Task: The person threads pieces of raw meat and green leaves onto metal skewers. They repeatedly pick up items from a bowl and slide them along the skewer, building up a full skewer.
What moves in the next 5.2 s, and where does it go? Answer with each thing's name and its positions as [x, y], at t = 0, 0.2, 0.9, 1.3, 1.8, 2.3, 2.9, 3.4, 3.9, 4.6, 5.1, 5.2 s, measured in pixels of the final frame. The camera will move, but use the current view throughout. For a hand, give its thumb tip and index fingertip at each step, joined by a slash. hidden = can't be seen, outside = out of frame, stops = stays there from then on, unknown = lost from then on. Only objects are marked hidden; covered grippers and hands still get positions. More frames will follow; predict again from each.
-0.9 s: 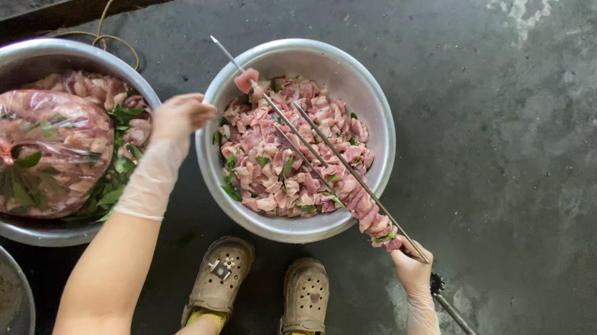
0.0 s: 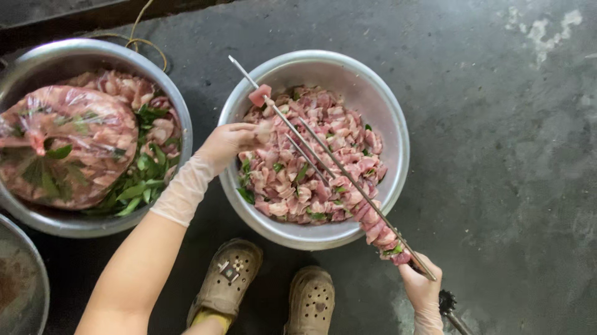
long pronged metal skewer with meat: [354, 194] [355, 195] [354, 193] [351, 200] [347, 201] [347, 192] [359, 191] [352, 191] [346, 201] [345, 201] [344, 207] [343, 195]
pink chunk of raw meat: [260, 95] [261, 97] [261, 93] [249, 104] [245, 109] hidden hidden hidden hidden hidden hidden hidden
pale piece of raw meat: [262, 133] [260, 132] [263, 131] [216, 71] [215, 74] hidden hidden hidden hidden hidden hidden hidden
small piece of raw meat: hidden hidden hidden hidden hidden hidden hidden [256, 127] [214, 72] [228, 79] hidden hidden
left hand: [255, 130]/[264, 128] [259, 133]/[264, 134] [266, 125]/[267, 144] [216, 66]/[229, 75] [216, 65]/[222, 67] [316, 172]/[331, 166] [292, 166]/[291, 164] [254, 120]/[255, 117] [212, 70]/[215, 59] [228, 72]/[235, 63] [255, 106]/[262, 105] [304, 139]/[311, 131]
right hand: [401, 260]/[404, 251] [401, 260]/[404, 252] [402, 263]/[404, 254] [401, 262]/[401, 253] [402, 263]/[401, 254] [393, 258]/[393, 253] [398, 258]/[399, 248] [398, 260]/[400, 252] [398, 265]/[399, 255] [398, 271]/[397, 263] [396, 271]/[394, 265] [384, 264]/[383, 257]

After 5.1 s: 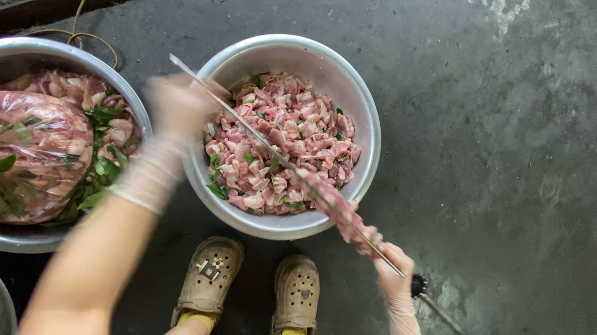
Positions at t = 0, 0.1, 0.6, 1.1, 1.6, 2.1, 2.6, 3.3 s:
long pronged metal skewer with meat: [320, 194] [318, 183] [336, 179] stops
green leaf: hidden hidden hidden [281, 147] [258, 151] [245, 151] [245, 144] [231, 124]
left hand: [212, 100]/[220, 98] [267, 130]/[274, 120] [275, 175]/[265, 168] [281, 143]/[286, 138] [257, 156]/[251, 155] [238, 156]/[239, 147] [244, 151]/[251, 142] [233, 130]/[240, 122]
right hand: [375, 250]/[373, 245] [363, 245]/[362, 238] [374, 241]/[375, 233] [375, 240]/[375, 233] [377, 242]/[377, 234] [381, 239]/[382, 230] [377, 239]/[378, 231] [376, 238]/[378, 230]

